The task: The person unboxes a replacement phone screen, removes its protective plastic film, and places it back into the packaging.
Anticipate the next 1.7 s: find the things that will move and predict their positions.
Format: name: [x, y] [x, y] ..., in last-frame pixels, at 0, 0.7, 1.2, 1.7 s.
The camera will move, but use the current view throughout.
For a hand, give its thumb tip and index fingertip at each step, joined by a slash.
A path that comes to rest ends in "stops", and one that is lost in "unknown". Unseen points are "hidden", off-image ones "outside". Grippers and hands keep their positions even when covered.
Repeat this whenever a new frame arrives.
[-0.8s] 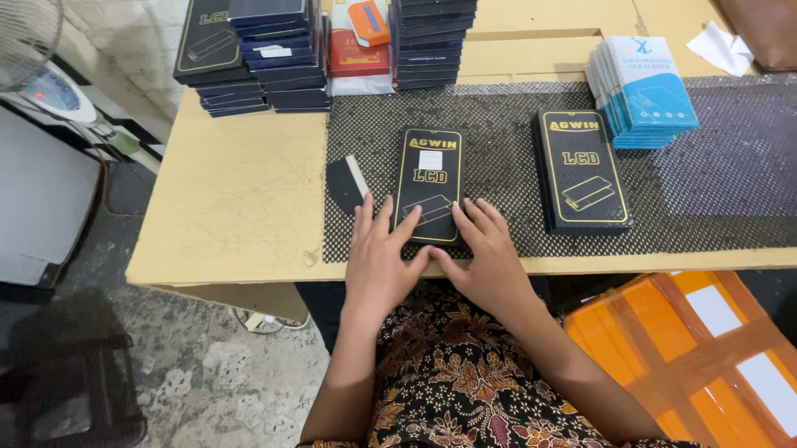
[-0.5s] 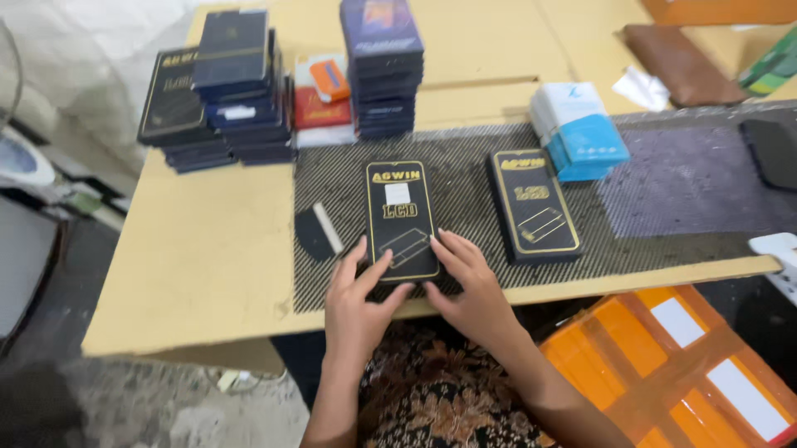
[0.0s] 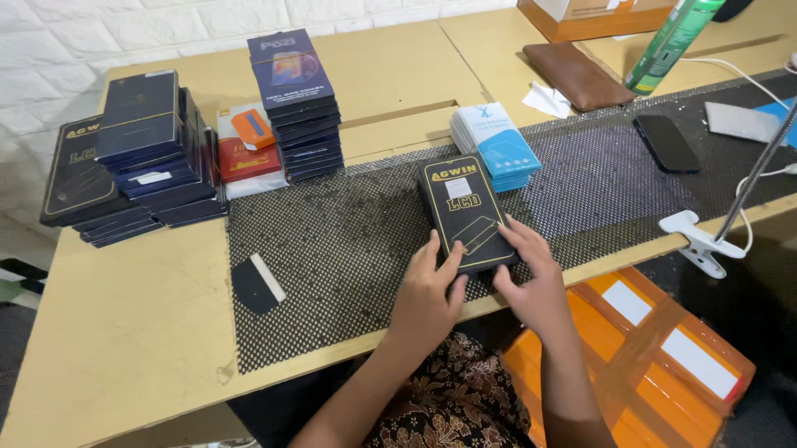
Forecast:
left hand: [462, 277]/[460, 240] [469, 279]/[457, 235] [460, 281]/[452, 242] [450, 288]/[448, 251]

